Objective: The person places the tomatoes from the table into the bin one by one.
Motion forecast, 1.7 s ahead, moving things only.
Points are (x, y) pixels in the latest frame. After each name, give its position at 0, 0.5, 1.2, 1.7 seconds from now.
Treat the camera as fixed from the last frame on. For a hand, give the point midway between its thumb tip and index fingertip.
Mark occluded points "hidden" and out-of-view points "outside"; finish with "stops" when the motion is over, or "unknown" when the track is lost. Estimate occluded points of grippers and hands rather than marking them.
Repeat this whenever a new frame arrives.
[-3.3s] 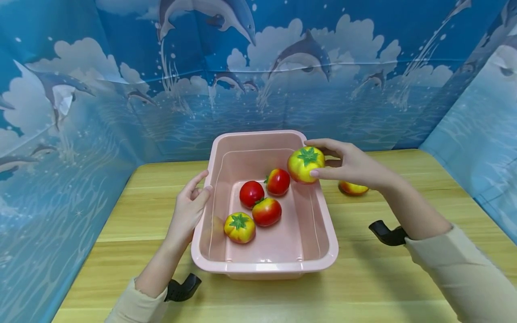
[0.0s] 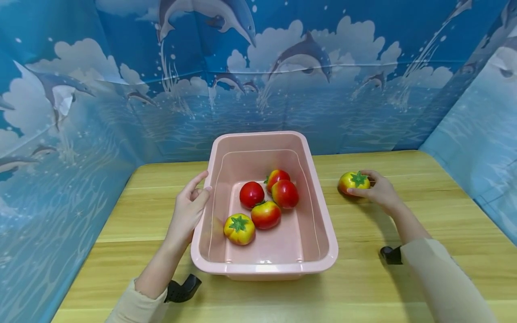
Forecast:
red and yellow tomato: (354, 184) (353, 176) (346, 157) (325, 166)
right hand: (362, 180) (362, 173) (357, 153) (336, 161)

